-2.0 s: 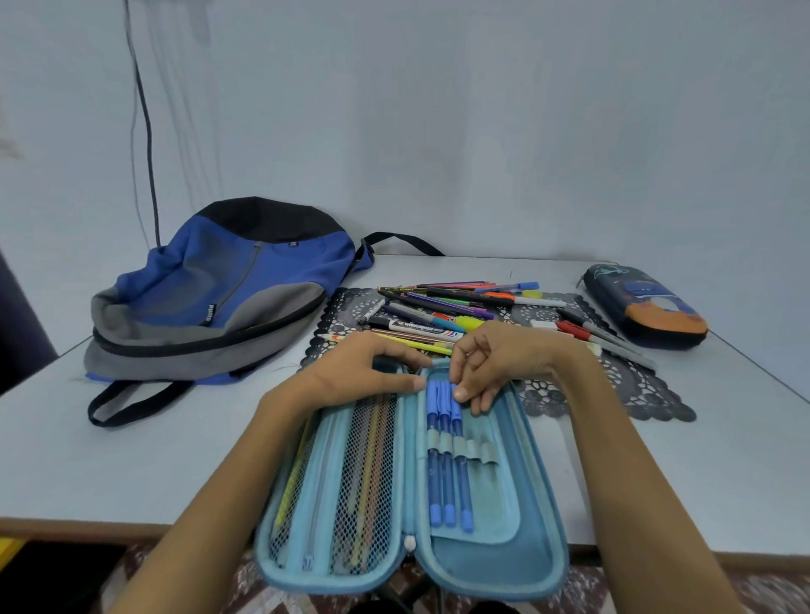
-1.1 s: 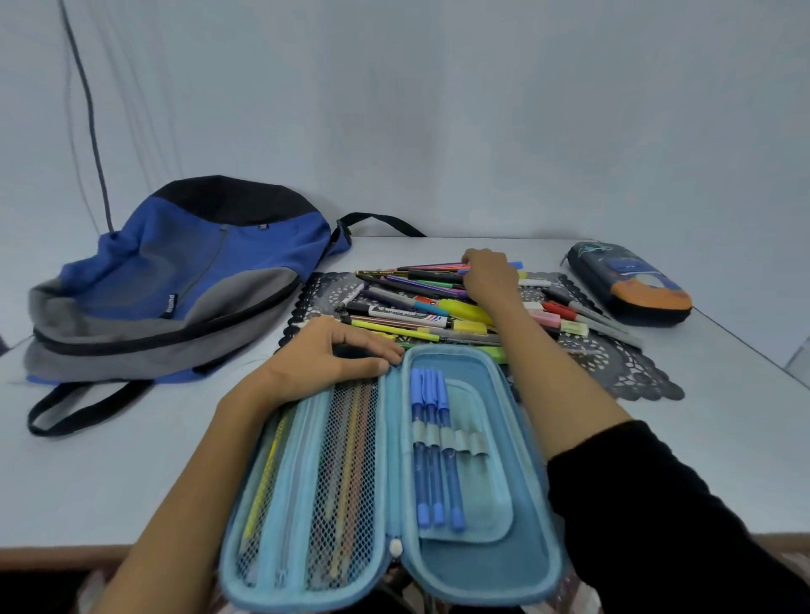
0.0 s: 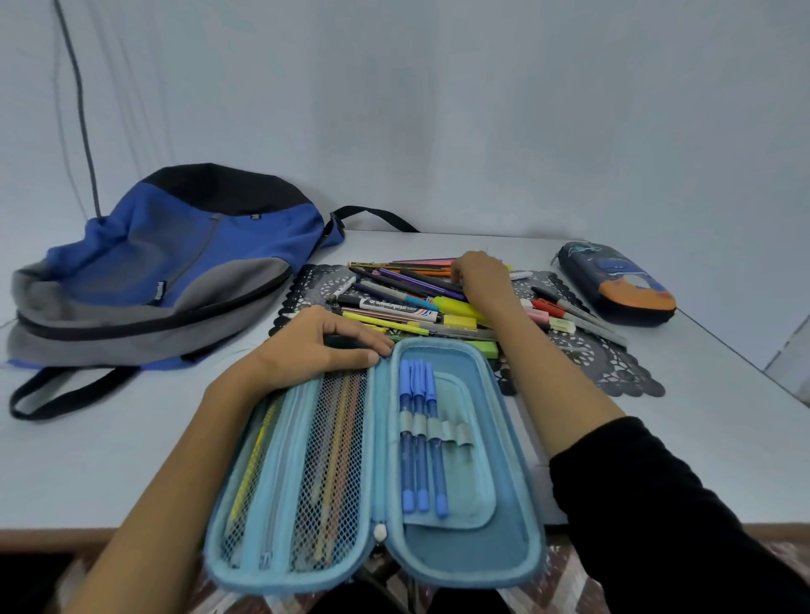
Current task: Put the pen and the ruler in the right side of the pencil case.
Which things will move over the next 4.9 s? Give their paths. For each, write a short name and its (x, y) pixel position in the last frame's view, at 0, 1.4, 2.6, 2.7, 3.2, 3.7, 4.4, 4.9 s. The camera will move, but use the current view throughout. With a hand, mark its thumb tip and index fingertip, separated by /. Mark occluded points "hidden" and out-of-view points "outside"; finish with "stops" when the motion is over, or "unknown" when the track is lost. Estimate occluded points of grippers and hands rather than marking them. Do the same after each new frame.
blue ballpoint pen: hidden (442, 411) (481, 426) (475, 409) (452, 358) (450, 419) (450, 438) (450, 438)
right hand: (474, 276)/(459, 274) (447, 374)/(433, 356) (459, 382)/(448, 355) (452, 356)/(444, 331) (446, 309)/(456, 294) (438, 351)/(442, 346) (466, 308)/(463, 307) (504, 327)/(497, 329)

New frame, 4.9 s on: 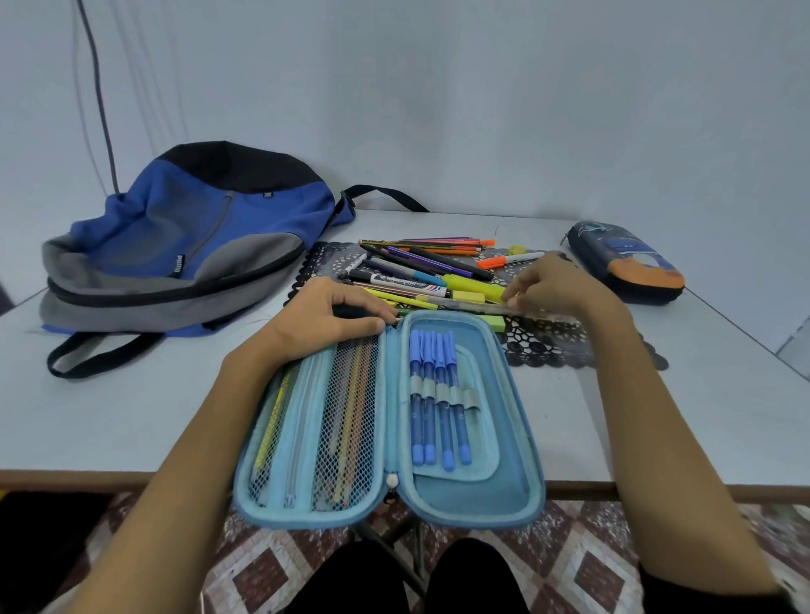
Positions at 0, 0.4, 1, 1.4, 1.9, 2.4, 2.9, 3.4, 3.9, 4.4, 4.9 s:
clear pen with yellow end: (483, 308) (485, 308) (492, 260) (491, 277) (466, 332) (466, 355) (471, 380) (473, 404) (472, 410) (405, 390) (405, 390)
right hand: (512, 302)/(505, 304) (516, 315)/(511, 310) (512, 228)/(509, 214) (504, 245)/(501, 225) (471, 297)/(460, 281) (451, 311)/(455, 298) (456, 335)/(457, 321) (460, 355)/(453, 330) (468, 364)/(440, 333) (476, 374)/(448, 344) (485, 362)/(432, 304)

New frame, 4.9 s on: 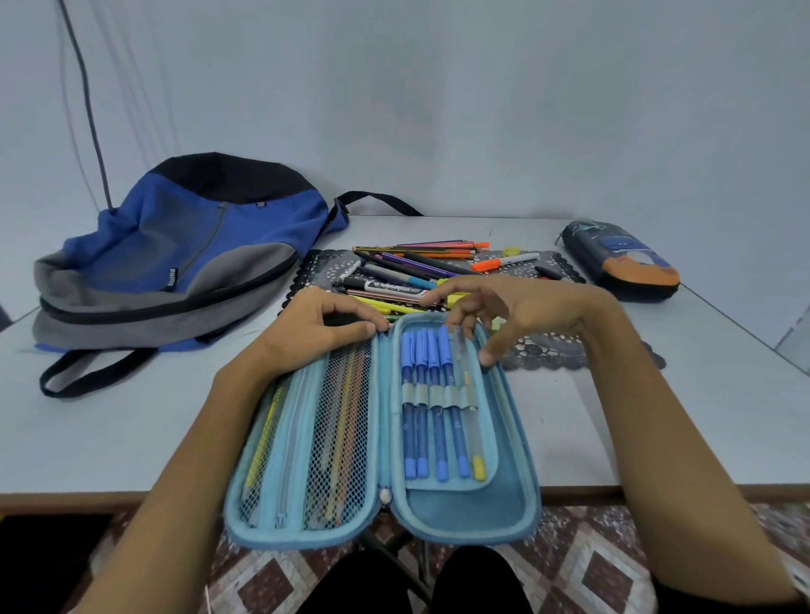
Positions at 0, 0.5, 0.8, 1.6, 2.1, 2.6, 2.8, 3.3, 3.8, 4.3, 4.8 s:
patterned ruler: (531, 327) (531, 327) (531, 327) (542, 329) (505, 262) (439, 372) (438, 404) (424, 421) (427, 429) stops
left hand: (372, 328)/(385, 324) (383, 326)/(396, 284) (388, 330)/(401, 297) stops
right hand: (481, 367)/(425, 310) (388, 319)/(408, 328) (400, 317)/(414, 335) (501, 331)/(500, 321) (508, 251)/(498, 238) (435, 342)/(408, 289) (431, 369)/(404, 318) (425, 378)/(411, 332) (424, 379)/(410, 338) (427, 277)/(424, 269) (490, 256)/(485, 241)

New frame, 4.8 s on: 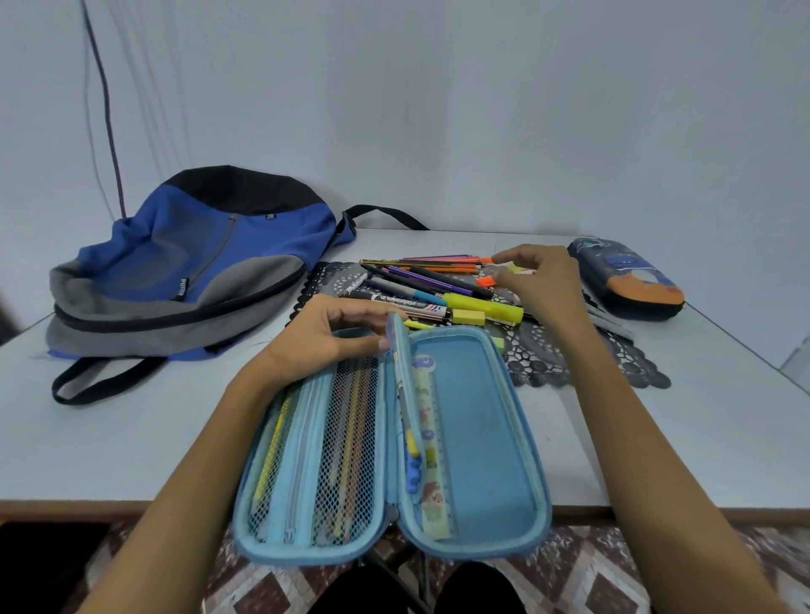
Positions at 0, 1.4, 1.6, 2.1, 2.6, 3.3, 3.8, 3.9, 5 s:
purple felt-tip pen: (424, 279) (424, 279) (426, 277) (443, 265) (454, 313) (420, 419) (421, 437) (421, 437) (420, 505)
right hand: (496, 273)/(491, 258) (473, 284)/(472, 290) (476, 283)/(475, 290) (490, 258)/(484, 254) (462, 250)/(458, 251) (424, 365)/(413, 353) (420, 369)/(412, 357) (419, 369)/(413, 358) (465, 283)/(454, 282)

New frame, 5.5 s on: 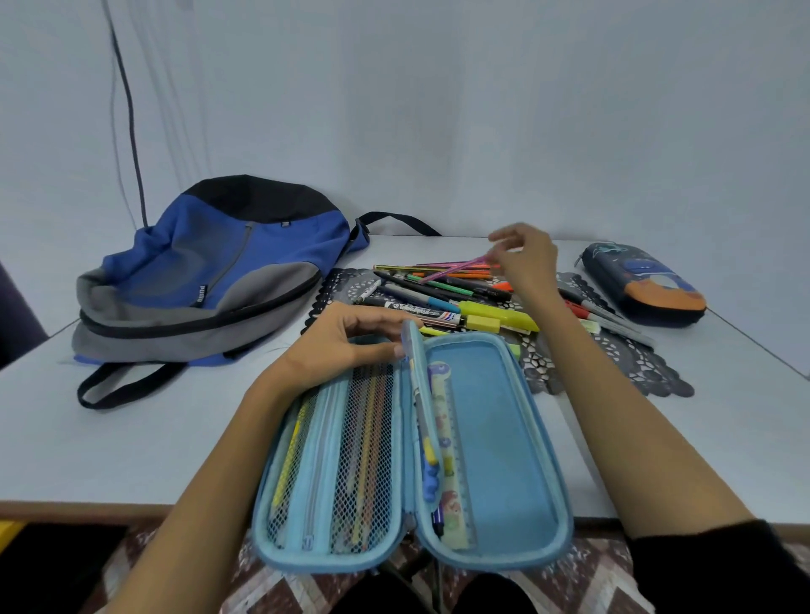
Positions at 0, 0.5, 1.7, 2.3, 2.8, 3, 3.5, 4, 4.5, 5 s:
pink felt-tip pen: (462, 266) (483, 331) (444, 453) stops
green felt-tip pen: (437, 285) (437, 285) (437, 285) (441, 286) (470, 242) (464, 301) (453, 429) (457, 457) stops
black felt-tip pen: hidden hidden hidden hidden hidden hidden hidden hidden (562, 328) (549, 274)
right hand: (497, 252)/(489, 241) (473, 258)/(472, 247) (446, 304)/(445, 305) (489, 291)/(484, 293) (514, 206)/(510, 200) (473, 240)/(472, 241) (438, 355)/(437, 352) (433, 375)/(435, 371) (553, 323)/(543, 317) (541, 282)/(541, 264)

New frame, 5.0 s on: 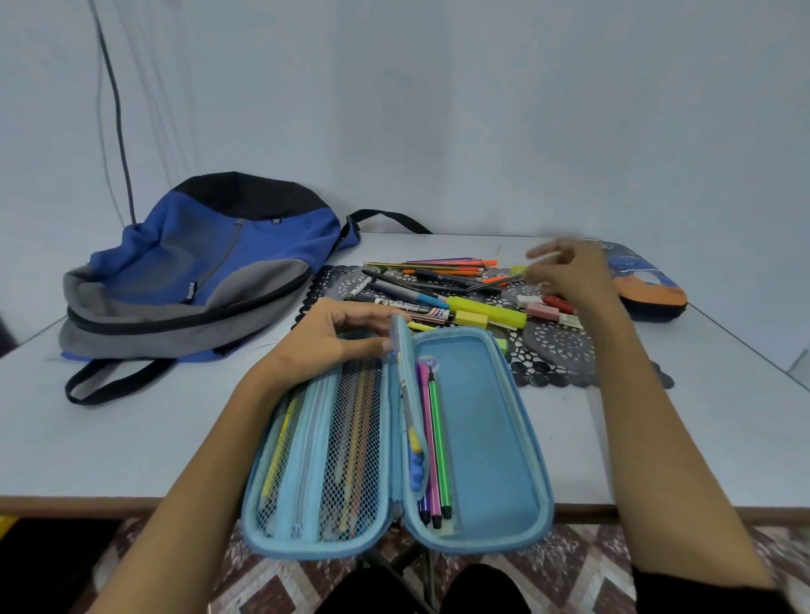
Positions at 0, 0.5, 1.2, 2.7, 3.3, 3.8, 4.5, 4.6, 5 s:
black felt-tip pen: (532, 268) (471, 373) (448, 425) (455, 433) stops
brown felt-tip pen: hidden hidden hidden (430, 269) (466, 424) (480, 428) (463, 438) stops
right hand: (526, 278)/(526, 261) (463, 315)/(455, 299) (426, 356)/(432, 349) (429, 263)/(429, 225) (447, 393)/(433, 357) (426, 395)/(419, 361) (435, 337)/(434, 329) (421, 313)/(414, 308) (404, 317)/(389, 318)

